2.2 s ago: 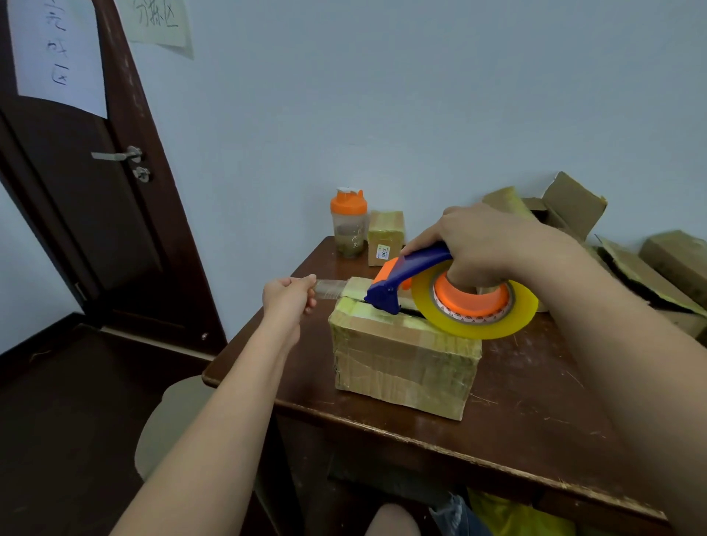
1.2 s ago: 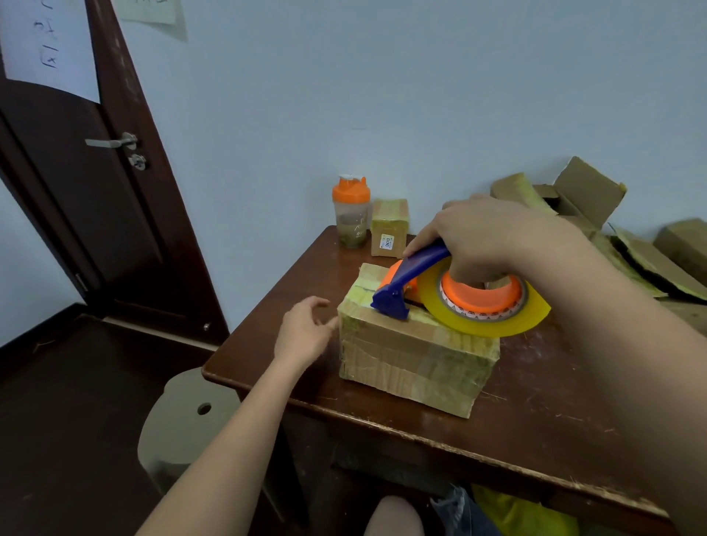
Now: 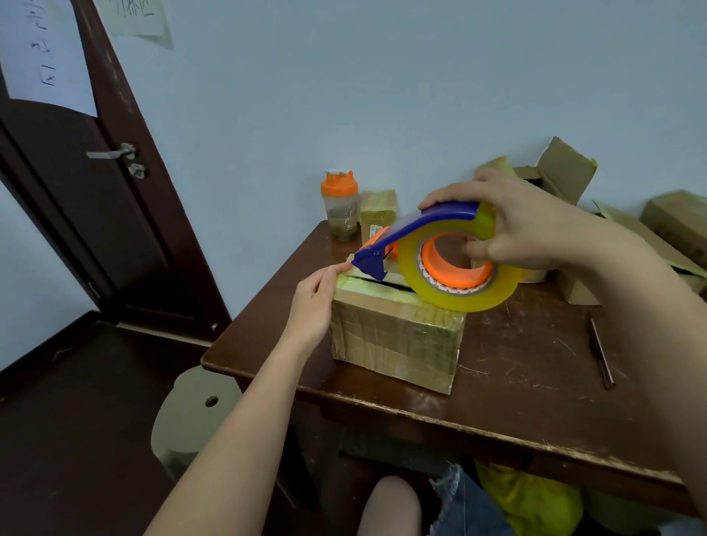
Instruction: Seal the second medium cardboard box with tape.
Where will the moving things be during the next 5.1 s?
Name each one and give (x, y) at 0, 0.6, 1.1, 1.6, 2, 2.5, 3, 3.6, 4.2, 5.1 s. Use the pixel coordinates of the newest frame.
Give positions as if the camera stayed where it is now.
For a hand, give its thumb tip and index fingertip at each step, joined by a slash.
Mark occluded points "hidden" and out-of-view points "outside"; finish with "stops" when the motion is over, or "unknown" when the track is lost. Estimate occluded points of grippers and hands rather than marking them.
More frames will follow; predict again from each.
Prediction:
medium cardboard box with taped seam and white labels: (398, 327) (408, 326) (420, 329) (417, 326) (409, 319) (398, 317) (379, 302) (374, 300) (383, 300) (381, 300)
blue and orange tape dispenser with yellow roll: (442, 256) (542, 285) (579, 314) (562, 326) (528, 317) (514, 317) (479, 309) (470, 306) (508, 325) (540, 348)
left hand: (333, 262)/(355, 262) (341, 262)/(358, 259) (352, 262)/(367, 261) (352, 257)/(363, 255) (372, 270)/(366, 260) (377, 275)/(384, 267) (401, 297)/(394, 265) (419, 317)/(398, 265) (419, 311)/(405, 263) (417, 309)/(418, 267)
right hand: (460, 248)/(415, 202) (547, 282)/(519, 233) (590, 325)/(566, 267) (569, 338)/(562, 285) (535, 334)/(529, 279) (522, 336)/(518, 282) (476, 332)/(470, 274) (468, 326)/(460, 262) (499, 331)/(483, 269) (533, 357)/(512, 286)

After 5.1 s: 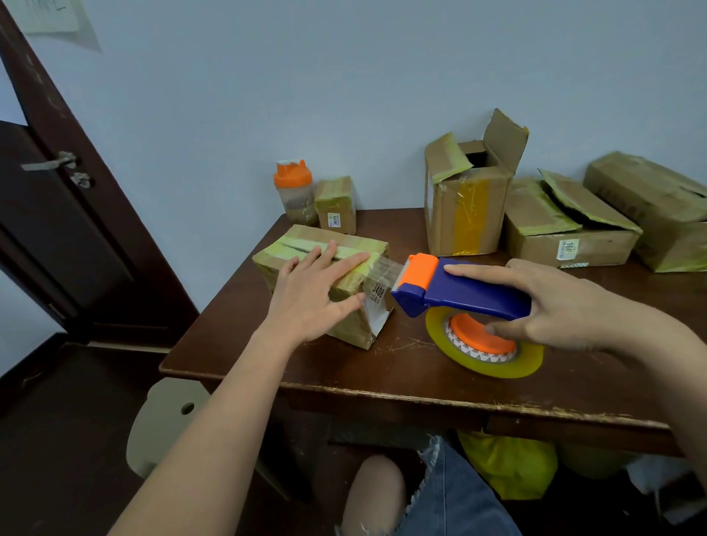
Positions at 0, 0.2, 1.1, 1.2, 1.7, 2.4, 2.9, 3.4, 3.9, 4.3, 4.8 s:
blue and orange tape dispenser with yellow roll: (470, 313) (471, 315) (463, 306) (456, 303) (447, 297) (504, 335) (503, 322) stops
left hand: (366, 290)/(365, 249) (368, 285)/(367, 247) (378, 255)/(367, 252) (379, 256)/(370, 253) (382, 261)/(372, 254) (374, 260)/(369, 251) (385, 277)/(369, 253) (313, 252)/(291, 243) (263, 257)/(284, 263) (281, 235)/(273, 253) (282, 244)/(269, 264)
right hand: (473, 323)/(446, 257) (472, 314)/(440, 255) (451, 277)/(403, 267) (441, 278)/(401, 271) (428, 281)/(412, 263) (491, 320)/(483, 302) (447, 338)/(437, 276) (337, 290)/(374, 260) (354, 258)/(376, 234) (331, 215)/(370, 237) (344, 241)/(370, 239)

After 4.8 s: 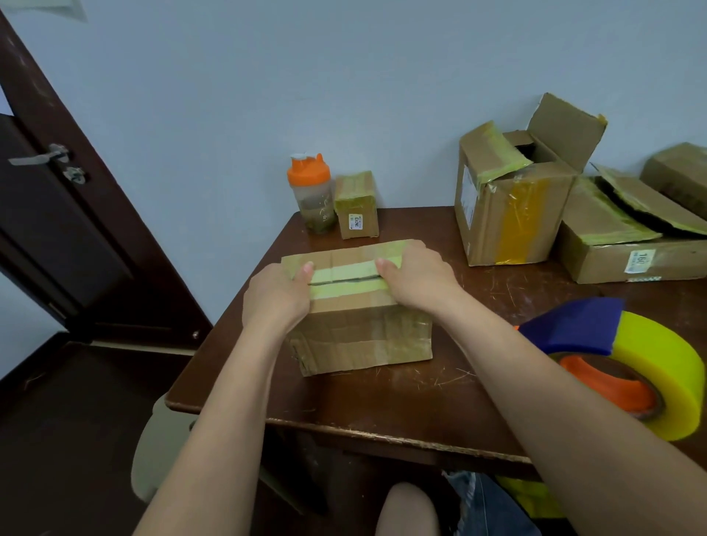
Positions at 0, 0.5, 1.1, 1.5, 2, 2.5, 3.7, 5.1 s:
medium cardboard box with taped seam and white labels: (357, 307) (380, 316) (401, 305) (395, 303) stops
blue and orange tape dispenser with yellow roll: (608, 365) (608, 365) (608, 365) (604, 387) (595, 381) (611, 396) (671, 391) (593, 406)
left hand: (306, 257)/(290, 279) (356, 278)/(310, 259) (406, 322)/(413, 295) (392, 314)/(409, 291) (440, 365)/(466, 376) (459, 388)/(467, 384) (477, 358)/(478, 341) (427, 338)/(435, 343)
right hand: (380, 254)/(408, 250) (418, 273)/(427, 272) (492, 288)/(491, 241) (540, 380)/(528, 319) (581, 361)/(546, 325) (597, 371)/(545, 338) (661, 339)/(548, 292) (605, 408)/(511, 306)

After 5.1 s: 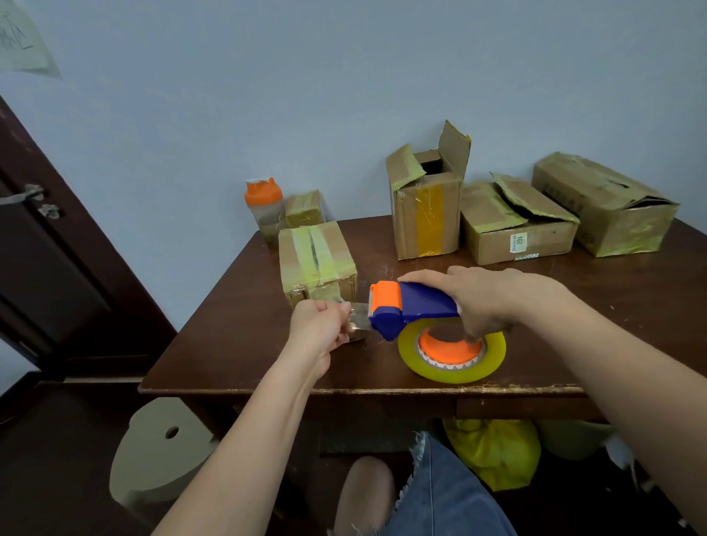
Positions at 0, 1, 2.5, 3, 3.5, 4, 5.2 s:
medium cardboard box with taped seam and white labels: (318, 280) (318, 280) (318, 280) (318, 280) (309, 283) (291, 282) (300, 281)
blue and orange tape dispenser with yellow roll: (439, 328) (439, 271) (414, 286) (408, 287) (399, 290) (376, 298) (408, 295)
left hand: (345, 307)/(350, 310) (250, 271)/(260, 288) (280, 297)/(282, 307) (286, 297)/(285, 318) (287, 278)/(295, 272) (297, 306)/(313, 263) (319, 300)/(324, 263)
right hand: (464, 338)/(398, 274) (453, 269)/(408, 211) (430, 278)/(381, 235) (422, 280)/(375, 237) (414, 282)/(363, 240) (389, 299)/(345, 249) (406, 275)/(348, 260)

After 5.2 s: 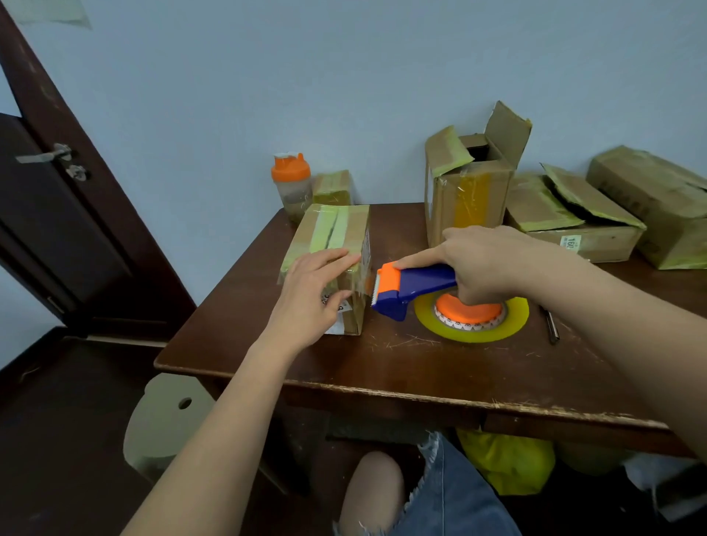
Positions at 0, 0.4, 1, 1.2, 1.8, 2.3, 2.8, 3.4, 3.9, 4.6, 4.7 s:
blue and orange tape dispenser with yellow roll: (455, 300) (467, 315) (469, 306) stops
left hand: (346, 291)/(355, 251) (326, 291)/(352, 251) (280, 255)/(278, 221) (274, 246)/(281, 232) (295, 273)/(296, 244) (315, 284)/(323, 267) (324, 294)/(317, 269) (322, 288)/(319, 269) (285, 329)/(319, 276) (313, 296)/(320, 270) (315, 298)/(320, 268)
right hand: (447, 274)/(384, 252) (448, 295)/(413, 299) (372, 274)/(382, 222) (342, 249)/(372, 218) (335, 260)/(349, 231) (354, 278)/(347, 262) (346, 286)/(346, 266) (348, 278)/(345, 267) (398, 294)/(344, 265) (361, 287)/(354, 263) (361, 287)/(355, 262)

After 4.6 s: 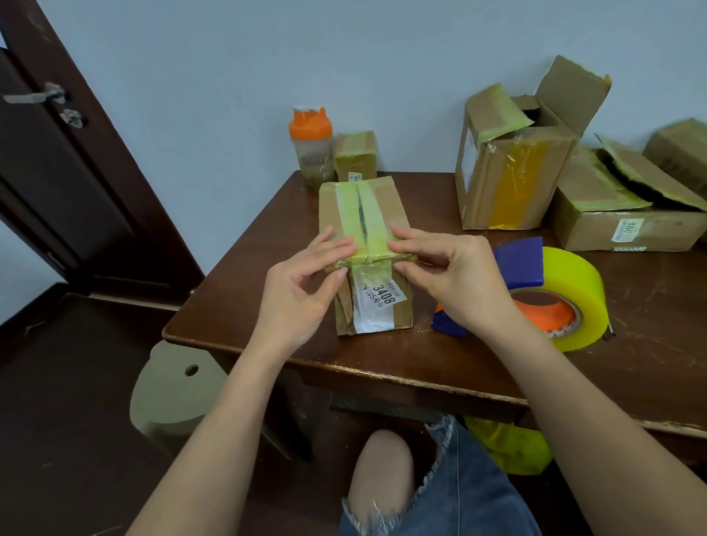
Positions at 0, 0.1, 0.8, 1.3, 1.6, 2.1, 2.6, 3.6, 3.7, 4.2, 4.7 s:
medium cardboard box with taped seam and white labels: (366, 255) (366, 254) (366, 253) (367, 253) (387, 254) (359, 250) (379, 247) (387, 254) (387, 254) (379, 251) (379, 251)
blue and orange tape dispenser with yellow roll: (530, 295) (530, 295) (530, 295) (530, 295) (530, 295) (530, 295) (530, 295) (528, 304) (527, 304) (529, 309) (535, 316)
left hand: (344, 273)/(355, 243) (346, 275)/(356, 241) (351, 268)/(353, 239) (362, 255)/(359, 252) (307, 239)/(316, 227) (307, 251)/(307, 222) (353, 265)/(350, 235) (358, 258)/(361, 241) (359, 255)/(362, 238) (398, 298)/(414, 285) (397, 333)/(403, 328)
right hand: (399, 265)/(392, 237) (400, 265)/(394, 237) (397, 260)/(394, 238) (386, 251)/(391, 254) (383, 240)/(377, 240) (423, 220)/(414, 194) (398, 262)/(388, 231) (481, 307)/(467, 247) (481, 312)/(473, 263) (515, 287)/(466, 264) (521, 300)/(468, 266)

